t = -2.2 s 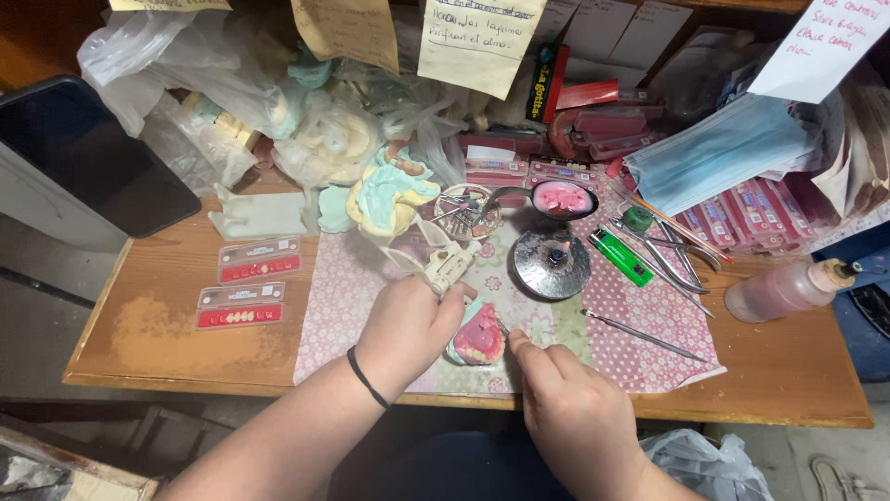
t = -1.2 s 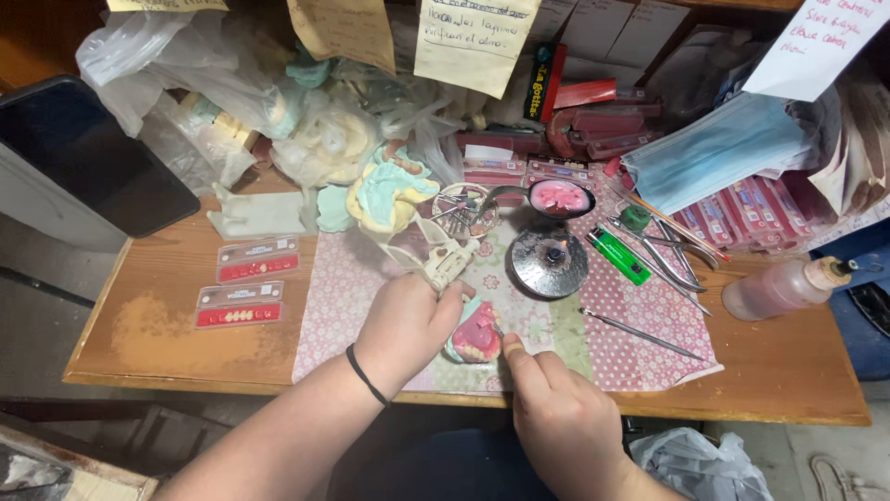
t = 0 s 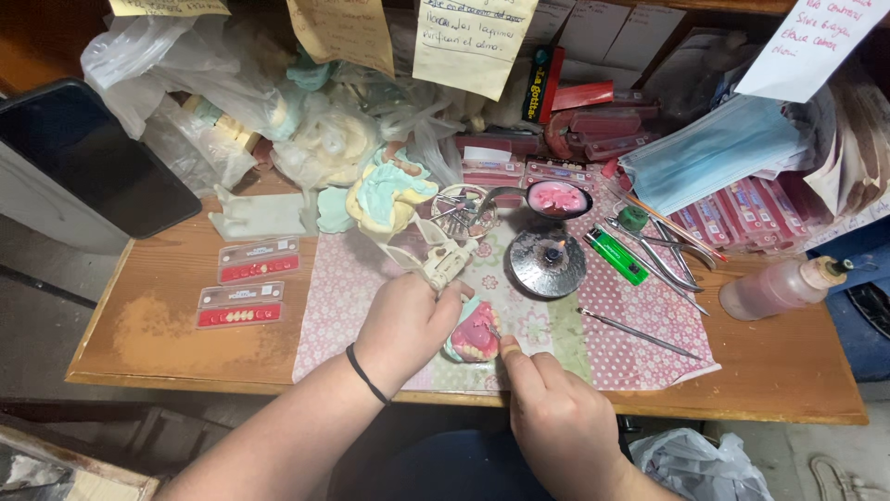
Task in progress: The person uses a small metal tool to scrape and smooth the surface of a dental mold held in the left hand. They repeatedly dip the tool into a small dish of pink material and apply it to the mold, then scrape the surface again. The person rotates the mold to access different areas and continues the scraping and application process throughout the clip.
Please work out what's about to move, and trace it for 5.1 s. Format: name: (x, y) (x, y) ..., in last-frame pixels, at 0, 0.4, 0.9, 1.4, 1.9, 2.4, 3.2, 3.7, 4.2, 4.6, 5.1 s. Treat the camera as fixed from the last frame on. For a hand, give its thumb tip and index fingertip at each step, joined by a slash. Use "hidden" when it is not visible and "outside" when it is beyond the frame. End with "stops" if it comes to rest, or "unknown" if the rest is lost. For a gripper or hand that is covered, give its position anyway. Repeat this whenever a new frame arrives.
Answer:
dental molds on white hinged articulator: (444, 267) (444, 267) (444, 267) (443, 264) (443, 264) (441, 266) (441, 266) (444, 265) (420, 257) stops
flat metal scalpel: (503, 344) (506, 343) (526, 329) (494, 317) (489, 326) (654, 279) (640, 180) (642, 171) (668, 257) (650, 311) (668, 320)
left hand: (455, 287)/(468, 297) (457, 289)/(462, 303) (456, 288)/(442, 310) (456, 289)/(437, 312) (457, 286)/(441, 315) (453, 291)/(449, 305) (456, 286)/(468, 293) (455, 288)/(466, 294) (449, 278)/(472, 282) (448, 279)/(475, 289) (454, 281)/(479, 286)
right hand: (509, 360)/(508, 353) (519, 370)/(507, 348) (509, 337)/(523, 318) (486, 333)/(497, 327) (481, 335)/(485, 325) (621, 282)/(621, 270) (610, 183)/(618, 185) (613, 178)/(625, 179) (666, 256)/(671, 256) (642, 316)/(647, 306) (672, 314)/(702, 351)

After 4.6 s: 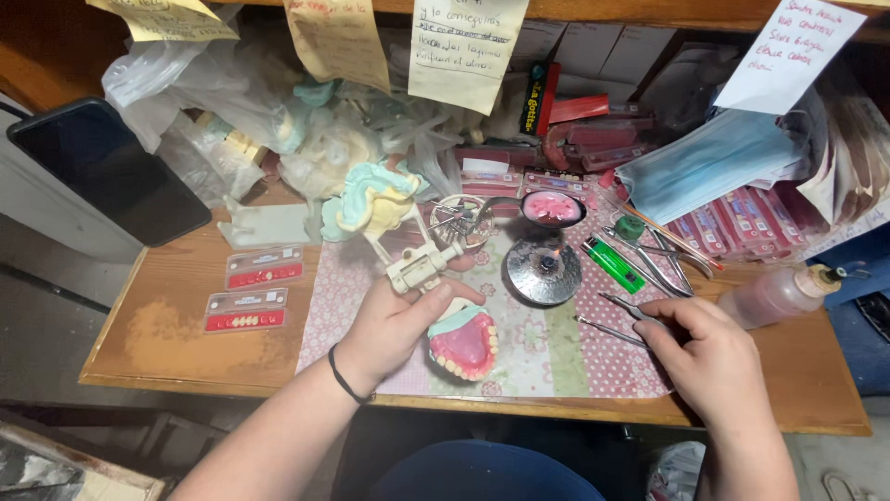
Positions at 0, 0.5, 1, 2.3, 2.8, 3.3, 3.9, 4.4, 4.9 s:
dental molds on white hinged articulator: (419, 269) (423, 270) (442, 227) (449, 214) (455, 215) (467, 227) stops
slim double-ended metal wax carver: (633, 340) (633, 340) (633, 340) (640, 287) stops
flat metal scalpel: (649, 320) (667, 329) (676, 334) (695, 334) stops
left hand: (448, 286)/(475, 297) (453, 288)/(478, 293) (470, 250)/(495, 252) (475, 229)/(489, 221) (482, 235)/(494, 219) (490, 250)/(502, 225) stops
right hand: (642, 325)/(647, 315) (672, 323)/(702, 360) (674, 371)/(668, 362) (655, 275)/(621, 273) (637, 277)/(619, 275) (642, 275)/(612, 273) stops

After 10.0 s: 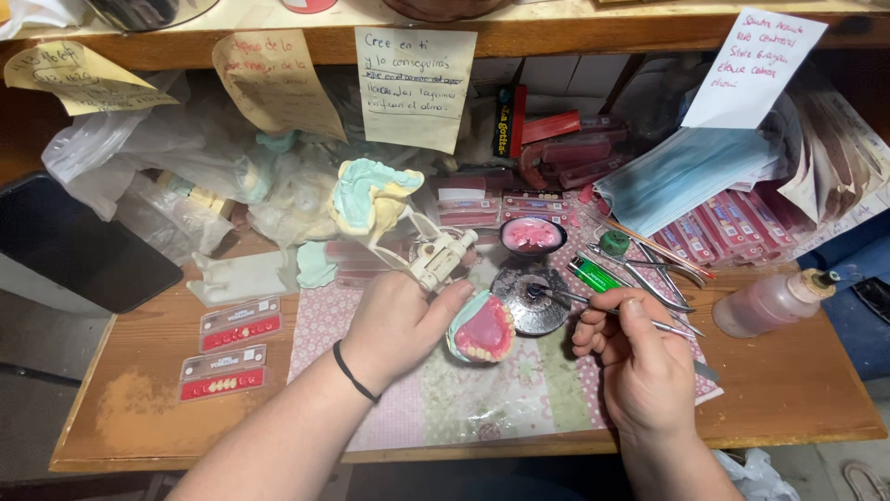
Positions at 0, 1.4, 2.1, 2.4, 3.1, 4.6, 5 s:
slim double-ended metal wax carver: (620, 312) (619, 311) (620, 311) (617, 312) (597, 353) (585, 362) (581, 365)
left hand: (463, 286)/(476, 254) (461, 284)/(475, 254) (462, 284)/(474, 254) (461, 282)/(473, 255) (451, 275)/(467, 256) stops
right hand: (631, 302)/(601, 301) (631, 302)/(601, 302) (631, 301)/(600, 301) (632, 301)/(597, 298) (606, 353)/(573, 347) (591, 356)/(563, 356) (584, 361)/(560, 359)

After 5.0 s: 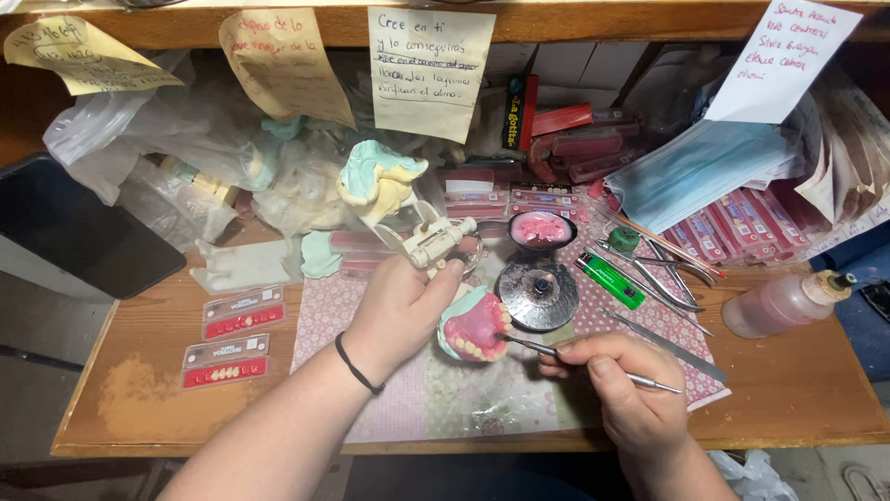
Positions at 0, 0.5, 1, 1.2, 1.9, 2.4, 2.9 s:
slim double-ended metal wax carver: (590, 363) (581, 366) (578, 358) (577, 355) (624, 309) stops
right hand: (593, 359)/(567, 356) (586, 363)/(559, 360) (582, 362)/(554, 355) (579, 362)/(553, 351) (636, 295)/(600, 293) stops

